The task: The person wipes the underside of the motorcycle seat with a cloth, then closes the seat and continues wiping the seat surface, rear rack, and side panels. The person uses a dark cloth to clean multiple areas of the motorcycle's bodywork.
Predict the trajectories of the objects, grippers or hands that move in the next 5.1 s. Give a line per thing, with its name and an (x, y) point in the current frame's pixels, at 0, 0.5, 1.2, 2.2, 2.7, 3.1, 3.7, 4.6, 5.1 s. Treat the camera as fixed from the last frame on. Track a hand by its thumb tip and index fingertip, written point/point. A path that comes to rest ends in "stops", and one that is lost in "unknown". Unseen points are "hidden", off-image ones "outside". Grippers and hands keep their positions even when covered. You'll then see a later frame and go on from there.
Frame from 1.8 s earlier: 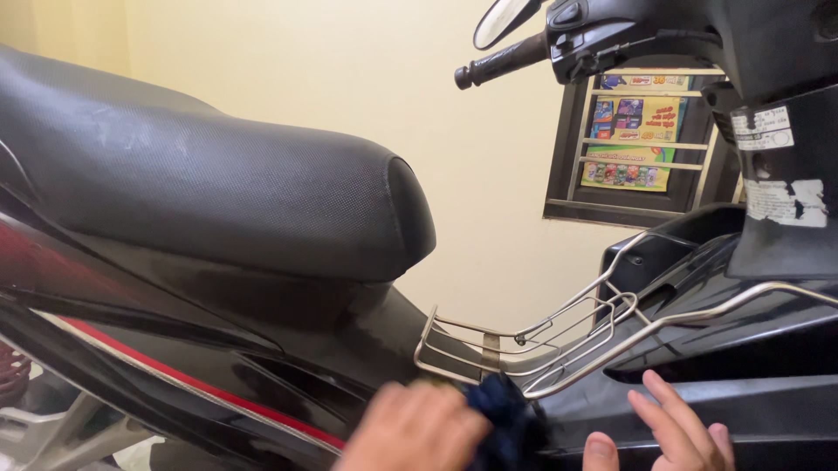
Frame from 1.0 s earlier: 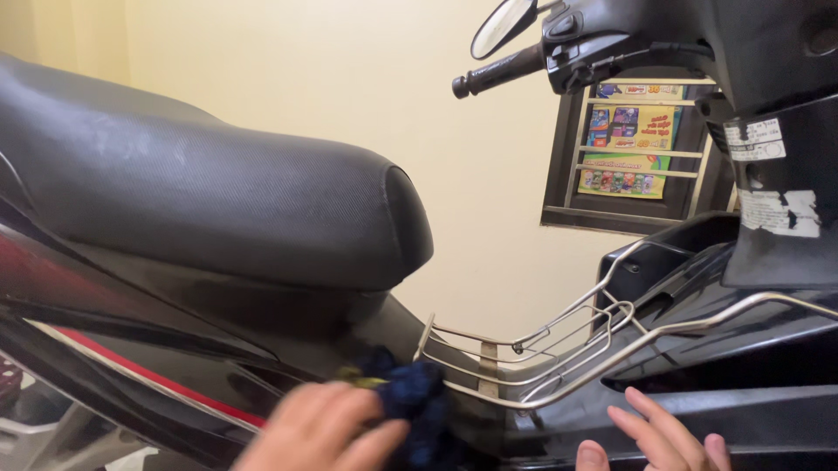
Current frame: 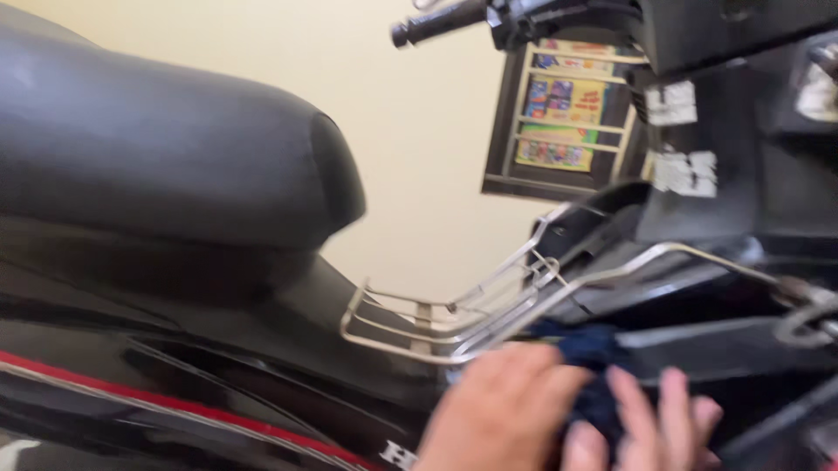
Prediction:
dark blue patterned cloth: (579, 379) (635, 386) (691, 382) (490, 390) (509, 391) (696, 344) (699, 387) (586, 424) (593, 401)
left hand: (563, 421)/(577, 373) (598, 411)/(624, 366) (624, 399)/(653, 352) (481, 384)/(483, 385) (487, 387)/(495, 366) (686, 350)/(681, 310) (671, 413)/(708, 373) outside/(590, 405) (614, 432)/(611, 364)
right hand: (594, 426)/(609, 380) (705, 355)/(649, 291) (744, 321)/(653, 283) (742, 312)/(649, 288) (755, 317)/(653, 288) (749, 318)/(655, 277) (757, 318)/(662, 274) (761, 317)/(660, 273) (764, 312)/(652, 228)

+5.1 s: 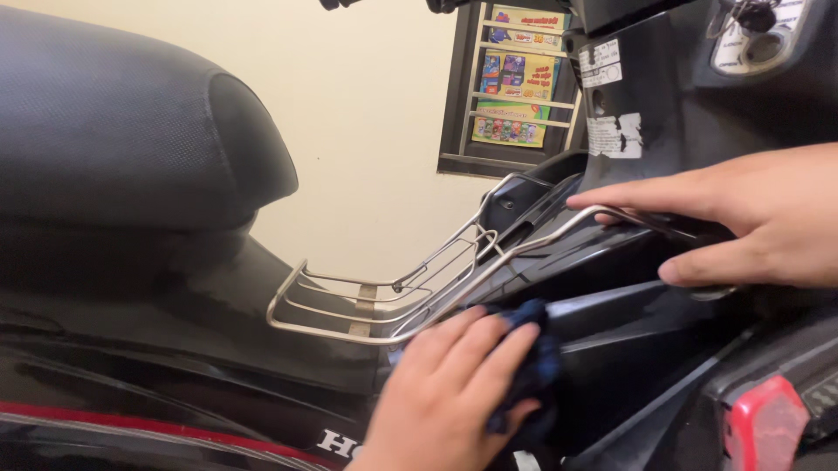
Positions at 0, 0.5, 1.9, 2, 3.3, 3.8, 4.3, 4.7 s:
dark blue patterned cloth: (513, 364) (574, 347) (532, 358) (481, 397) (528, 367) (592, 302) (570, 350) (482, 393)
left hand: (532, 391)/(529, 328) (602, 394)/(602, 314) (555, 396)/(558, 332) (503, 432)/(500, 370) (544, 406)/(558, 343) (634, 377)/(680, 325) (581, 404)/(613, 337) (482, 440)/(514, 370)
right hand: (668, 271)/(574, 197) (716, 340)/(591, 199) (686, 312)/(575, 194) (696, 318)/(576, 199) (706, 326)/(580, 202) stops

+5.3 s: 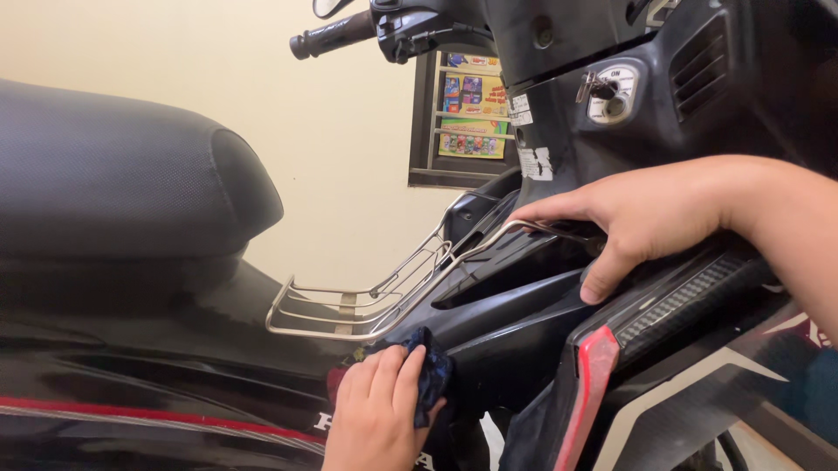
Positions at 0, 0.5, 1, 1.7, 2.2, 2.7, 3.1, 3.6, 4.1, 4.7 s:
dark blue patterned cloth: (406, 373) (325, 366) (251, 359) (285, 349) (298, 361) (398, 366) (535, 309) (483, 350) (486, 354) (550, 269)
left hand: (442, 388)/(417, 349) (370, 378)/(345, 365) (260, 393)/(266, 355) (335, 370)/(315, 354) (308, 388)/(335, 353) (420, 403)/(404, 371) (551, 365)/(565, 300) (478, 382)/(503, 354) (475, 388)/(498, 352) (548, 327)/(584, 289)
right hand: (594, 300)/(512, 215) (593, 296)/(516, 211) (594, 296)/(515, 214) (594, 298)/(516, 211) (593, 295)/(518, 209) (592, 296)/(516, 210) (594, 298)/(517, 211) (566, 287)/(516, 221) (536, 247)/(513, 218) (657, 199)/(647, 236)

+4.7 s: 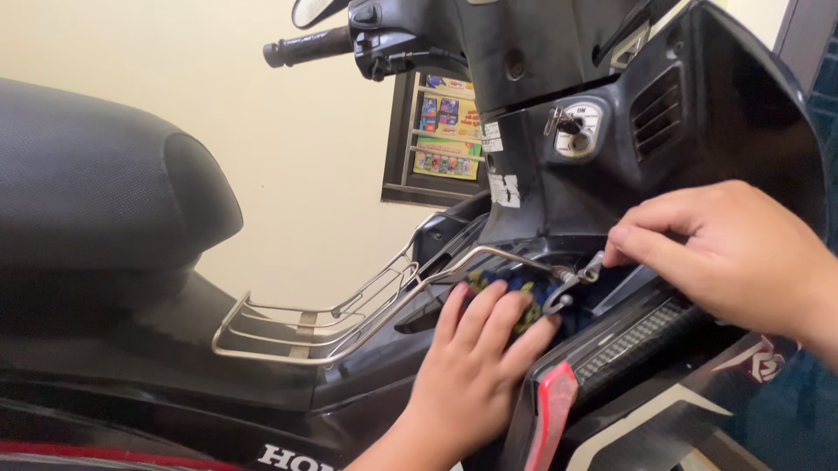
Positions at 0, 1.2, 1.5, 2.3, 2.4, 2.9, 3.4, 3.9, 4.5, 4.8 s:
dark blue patterned cloth: (517, 298) (522, 314) (542, 301) (439, 351) (428, 378) (451, 332) (478, 353) (457, 377) (413, 361) (502, 330)
left hand: (514, 357)/(549, 320) (540, 392)/(550, 348) (558, 369)/(575, 335) (453, 390)/(449, 339) (433, 425)/(443, 375) (474, 376)/(452, 321) (484, 403)/(485, 343) (456, 432)/(467, 371) (429, 401)/(420, 353) (517, 414)/(523, 372)
right hand: (618, 237)/(609, 271) (671, 249)/(646, 278) (672, 248)/(643, 276) (672, 248)/(646, 276) (670, 247)/(647, 276) (667, 250)/(642, 279) (680, 246)/(654, 279) (669, 248)/(645, 277) (660, 249)/(635, 275) (660, 249)/(637, 278)

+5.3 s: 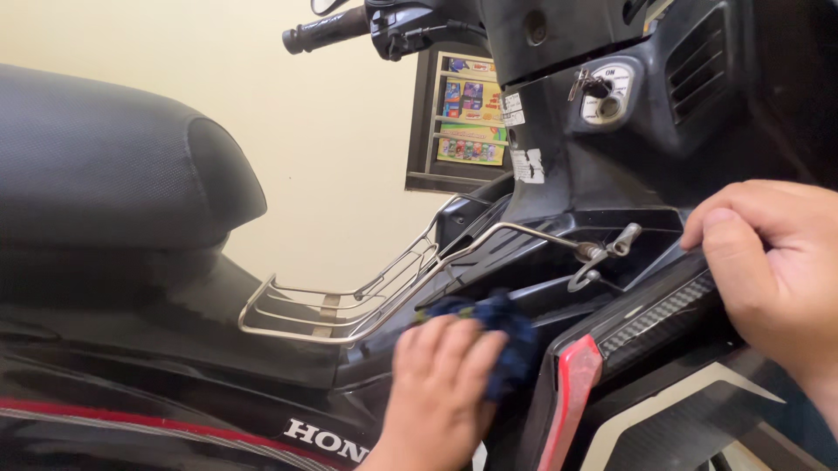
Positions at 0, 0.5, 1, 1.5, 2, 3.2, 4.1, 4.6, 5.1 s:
dark blue patterned cloth: (491, 340) (526, 304) (532, 290) (455, 316) (404, 383) (433, 377) (514, 170) (546, 148) (516, 107)
left hand: (496, 387)/(498, 333) (530, 361)/(543, 339) (557, 346)/(571, 308) (476, 352)/(460, 307) (415, 386)/(418, 374) (432, 394)/(453, 384) (496, 165)/(505, 147) (577, 174)/(520, 151) (520, 93)/(484, 129)
right hand: (708, 218)/(682, 250) (697, 214)/(668, 241) (688, 219)/(664, 248) (681, 217)/(653, 250) (683, 219)/(660, 251) (693, 206)/(666, 244) (702, 214)/(674, 250) (701, 214)/(674, 249) (690, 210)/(661, 249)

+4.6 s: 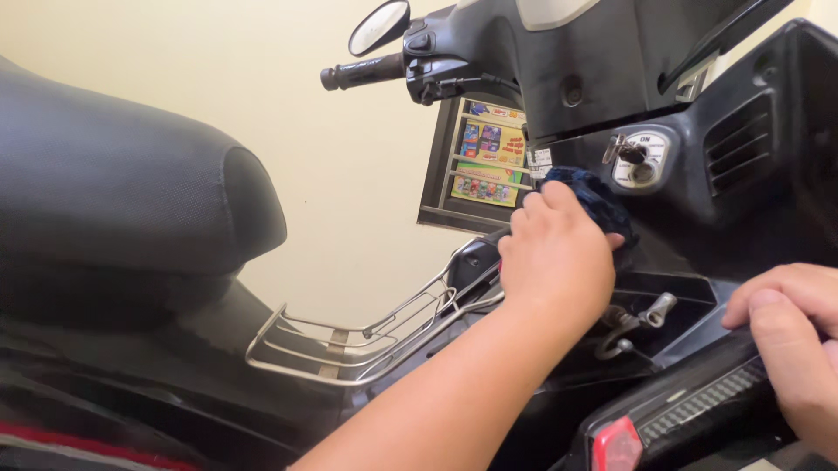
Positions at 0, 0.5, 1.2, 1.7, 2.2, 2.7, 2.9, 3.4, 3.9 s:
dark blue patterned cloth: (585, 209) (556, 166) (549, 169) (574, 167) (596, 194) (617, 202) (603, 237) (623, 265) (601, 255)
left hand: (615, 238)/(558, 210) (563, 154)/(520, 183) (549, 164)/(541, 179) (626, 231)/(548, 177) (614, 215)/(633, 200) (577, 215)/(545, 248) (535, 265)/(512, 231) (474, 302)/(475, 286) (517, 307)/(510, 269)
right hand: (756, 299)/(723, 331) (746, 295)/(710, 330) (740, 292)/(710, 324) (757, 295)/(722, 329) (724, 309)/(714, 285) (705, 221)/(634, 239) (657, 275)/(573, 276) (778, 238)/(625, 257) (744, 243)/(624, 272)

